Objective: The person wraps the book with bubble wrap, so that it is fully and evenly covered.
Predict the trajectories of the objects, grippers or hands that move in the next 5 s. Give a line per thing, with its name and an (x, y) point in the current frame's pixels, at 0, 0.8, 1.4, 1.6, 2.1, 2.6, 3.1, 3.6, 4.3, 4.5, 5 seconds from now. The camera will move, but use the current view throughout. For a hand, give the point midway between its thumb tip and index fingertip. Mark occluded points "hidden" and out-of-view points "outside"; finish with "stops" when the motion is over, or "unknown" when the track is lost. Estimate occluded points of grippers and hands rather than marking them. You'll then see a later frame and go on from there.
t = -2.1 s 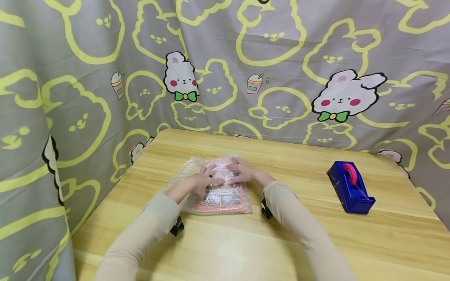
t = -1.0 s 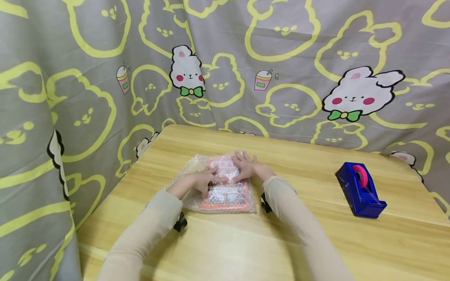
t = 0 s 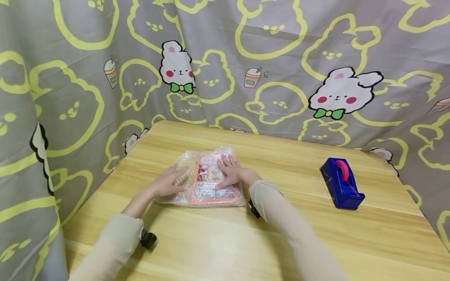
clear bubble wrap sheet: (205, 179) (204, 179) (214, 179) (215, 180) (216, 180) (217, 179) (218, 179) (219, 179) (222, 179) (224, 180) hidden

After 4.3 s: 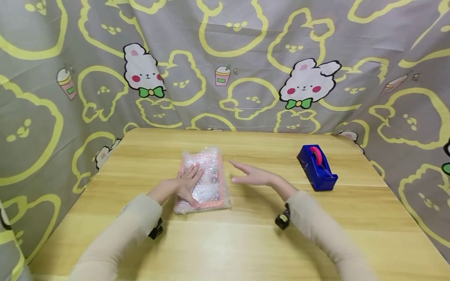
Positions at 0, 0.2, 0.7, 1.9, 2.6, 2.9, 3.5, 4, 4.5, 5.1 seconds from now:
right hand: (232, 169) (269, 168) (339, 167) (346, 170) (327, 164) (328, 163) (342, 167) (337, 175) stops

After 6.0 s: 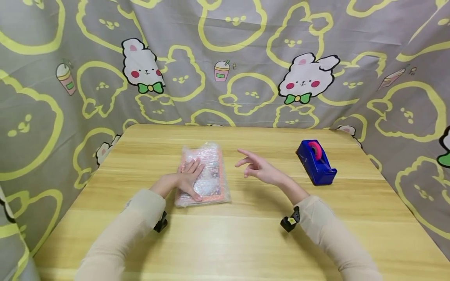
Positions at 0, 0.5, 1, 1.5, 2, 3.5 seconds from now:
strip of clear tape: (239, 169) (218, 171) (208, 172) stops
right hand: (242, 160) (220, 164) (209, 165) (207, 166) (206, 166) (210, 167)

